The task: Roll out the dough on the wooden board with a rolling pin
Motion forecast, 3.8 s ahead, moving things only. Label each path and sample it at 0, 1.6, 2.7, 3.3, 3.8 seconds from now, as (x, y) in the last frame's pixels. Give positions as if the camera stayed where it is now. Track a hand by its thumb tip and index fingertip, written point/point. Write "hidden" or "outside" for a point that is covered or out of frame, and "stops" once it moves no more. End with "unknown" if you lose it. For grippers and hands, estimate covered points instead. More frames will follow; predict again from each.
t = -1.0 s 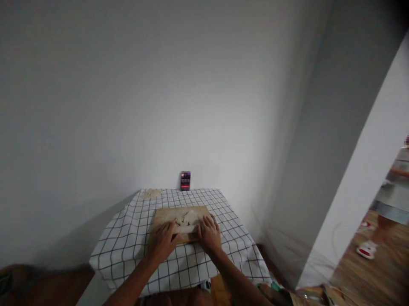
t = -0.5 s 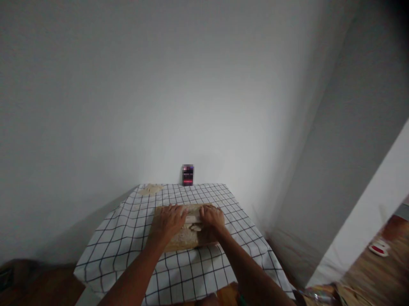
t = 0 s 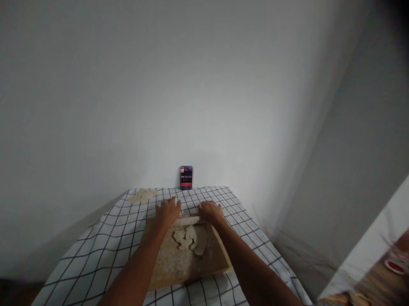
wooden rolling pin: (187, 221) (188, 255) (189, 227) (189, 219) (190, 225)
left hand: (180, 202)/(176, 200) (177, 264)/(181, 242) (181, 219)/(182, 212) (183, 198)/(180, 203) (183, 219)/(181, 217)
right hand: (201, 206)/(202, 211) (207, 246)/(205, 248) (203, 208)/(202, 210) (200, 202)/(201, 205) (203, 213)/(204, 216)

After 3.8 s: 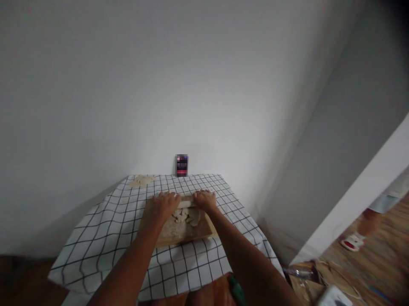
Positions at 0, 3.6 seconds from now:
wooden rolling pin: (185, 204) (186, 217)
left hand: (178, 199)/(177, 198) (178, 222)/(177, 207)
right hand: (196, 194)/(197, 197) (198, 213)/(199, 207)

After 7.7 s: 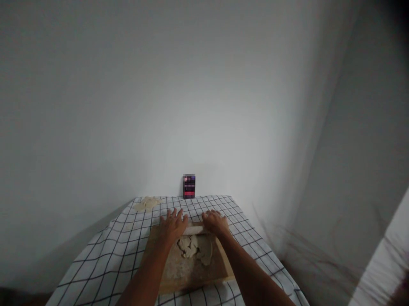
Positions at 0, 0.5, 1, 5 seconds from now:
wooden rolling pin: (193, 230) (194, 232) (195, 245) (192, 265)
left hand: (184, 217)/(183, 211) (183, 225)/(183, 219) (185, 252)/(186, 237) (185, 274)/(185, 253)
right hand: (203, 214)/(204, 217) (206, 221)/(205, 223) (204, 248)/(205, 237) (211, 257)/(209, 256)

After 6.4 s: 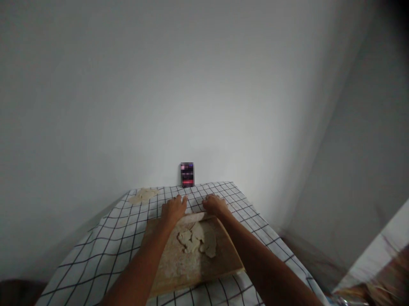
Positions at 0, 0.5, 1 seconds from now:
wooden rolling pin: (192, 218) (195, 226) (198, 237)

